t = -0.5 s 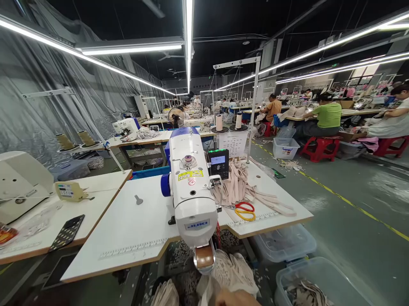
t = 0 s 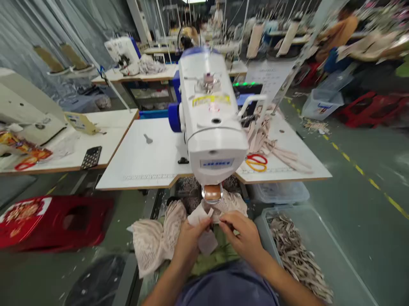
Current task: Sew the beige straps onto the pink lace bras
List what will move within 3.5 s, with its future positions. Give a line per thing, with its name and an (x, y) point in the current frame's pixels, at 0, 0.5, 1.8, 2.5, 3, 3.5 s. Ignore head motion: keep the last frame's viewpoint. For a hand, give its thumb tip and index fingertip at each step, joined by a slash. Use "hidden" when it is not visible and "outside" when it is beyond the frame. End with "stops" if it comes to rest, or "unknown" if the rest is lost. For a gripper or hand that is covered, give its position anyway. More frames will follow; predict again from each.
pink lace bra: (216, 216) (214, 216) (219, 214) (220, 213) (211, 220) (199, 206)
left hand: (212, 215)/(209, 221) (215, 228)/(216, 233) (220, 228)/(223, 232) (221, 220)/(217, 225) (176, 223)/(196, 205) (207, 222)/(213, 203)
right hand: (221, 222)/(217, 222) (217, 225)/(217, 231) (230, 227)/(230, 224) (223, 224)/(222, 226) (227, 217)/(223, 216) (220, 199)/(230, 196)

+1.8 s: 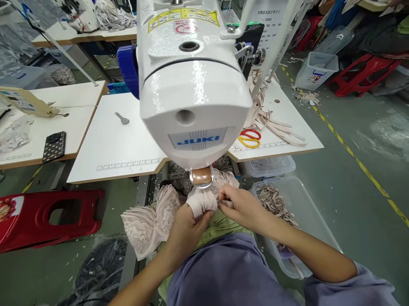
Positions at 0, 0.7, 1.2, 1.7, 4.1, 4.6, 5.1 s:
pink lace bra: (211, 194) (211, 193) (202, 202) (188, 189) (193, 199) (200, 196) (199, 194)
left hand: (212, 208)/(216, 211) (212, 200)/(209, 204) (162, 210)/(186, 186) (199, 203)/(204, 184) (205, 196)/(201, 181) (205, 198)/(201, 175) (205, 200)/(199, 175)
right hand: (222, 204)/(222, 203) (215, 203)/(214, 205) (219, 198)/(215, 197) (211, 179)/(222, 175) unknown

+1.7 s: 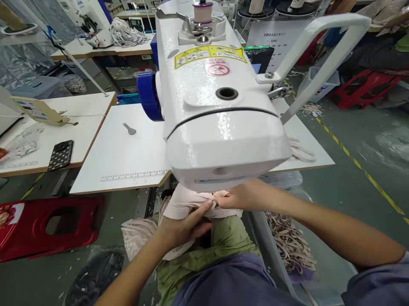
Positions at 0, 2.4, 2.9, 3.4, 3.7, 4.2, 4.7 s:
pink lace bra: (195, 206) (200, 217) (207, 213) (206, 211) (203, 209) (237, 220) (227, 214)
left hand: (206, 220)/(212, 201) (212, 214)/(208, 197) (212, 215)/(209, 191) (212, 218)/(207, 191) (214, 219)/(194, 193) (240, 276)/(248, 247) (221, 227)/(217, 243)

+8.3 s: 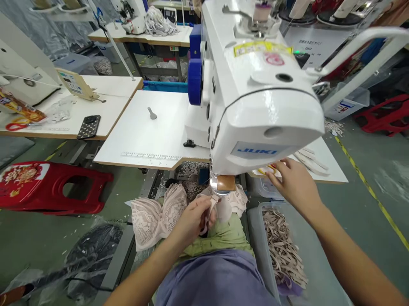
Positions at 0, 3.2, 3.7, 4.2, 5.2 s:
pink lace bra: (225, 202) (219, 192) (218, 190) (224, 189) (276, 235)
red and yellow scissors: (268, 171) (279, 151) stops
left hand: (216, 203)/(217, 210) (212, 207)/(218, 185) (214, 207)/(221, 184) (217, 208)/(222, 183) (233, 240)/(244, 215)
right hand: (260, 180)/(256, 171) (235, 161)/(231, 161) (235, 166)/(232, 168) (233, 174)/(231, 175) (256, 234)/(251, 240)

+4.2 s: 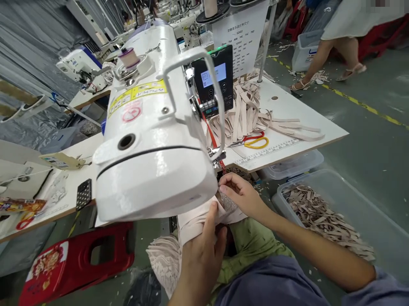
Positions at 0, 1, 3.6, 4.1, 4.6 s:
pink lace bra: (210, 214) (275, 251) (250, 215) stops
pink lace bra: (164, 261) (164, 261) hidden (258, 255) (254, 227)
left hand: (220, 229)/(211, 202) (244, 266)/(243, 232) unknown
right hand: (220, 187)/(219, 187) (264, 247)/(264, 256) unknown

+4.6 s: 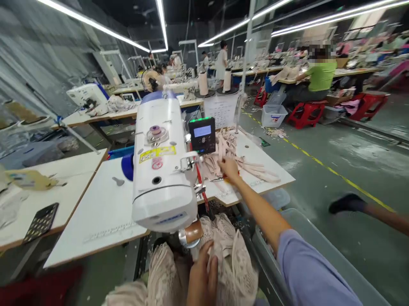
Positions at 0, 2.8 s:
pink lace bra: (230, 262) (201, 259)
left hand: (217, 253)/(219, 243) (189, 242)/(197, 235)
right hand: (217, 157)/(220, 161) (190, 207)/(188, 206)

